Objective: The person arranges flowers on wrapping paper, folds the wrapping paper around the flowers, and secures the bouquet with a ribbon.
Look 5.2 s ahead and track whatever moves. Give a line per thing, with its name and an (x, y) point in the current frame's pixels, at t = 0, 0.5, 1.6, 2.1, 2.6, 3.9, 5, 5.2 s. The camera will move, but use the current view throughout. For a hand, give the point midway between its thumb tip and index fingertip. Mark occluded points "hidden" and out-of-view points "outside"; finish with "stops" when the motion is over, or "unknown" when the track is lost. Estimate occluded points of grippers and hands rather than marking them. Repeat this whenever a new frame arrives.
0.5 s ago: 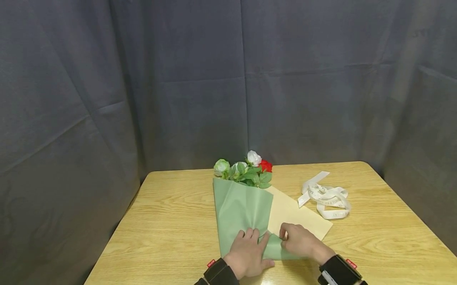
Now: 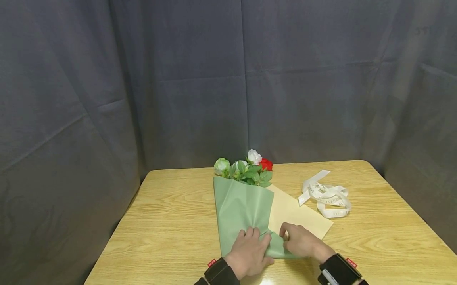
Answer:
green and cream wrapping paper: (250, 218) (249, 218) (249, 218) (247, 218) (245, 216) (241, 213) (239, 215) (238, 216)
left hand: (269, 246) (264, 244) (261, 238) (255, 234) (256, 228) (242, 210) (236, 220) (230, 218)
right hand: (281, 235) (282, 228) (290, 211) (283, 220) (259, 212) (243, 215) (236, 227) (235, 230)

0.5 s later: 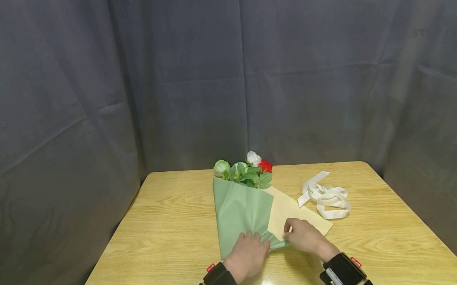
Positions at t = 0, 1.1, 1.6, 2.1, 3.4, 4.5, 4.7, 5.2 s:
green and cream wrapping paper: (249, 219) (249, 220) (247, 219) (245, 218) (241, 215) (239, 217) stops
left hand: (264, 246) (261, 240) (255, 236) (256, 230) (242, 212) (236, 221) (230, 219) (222, 222)
right hand: (281, 229) (289, 212) (283, 222) (259, 213) (242, 217) (236, 228) (235, 232) (236, 239)

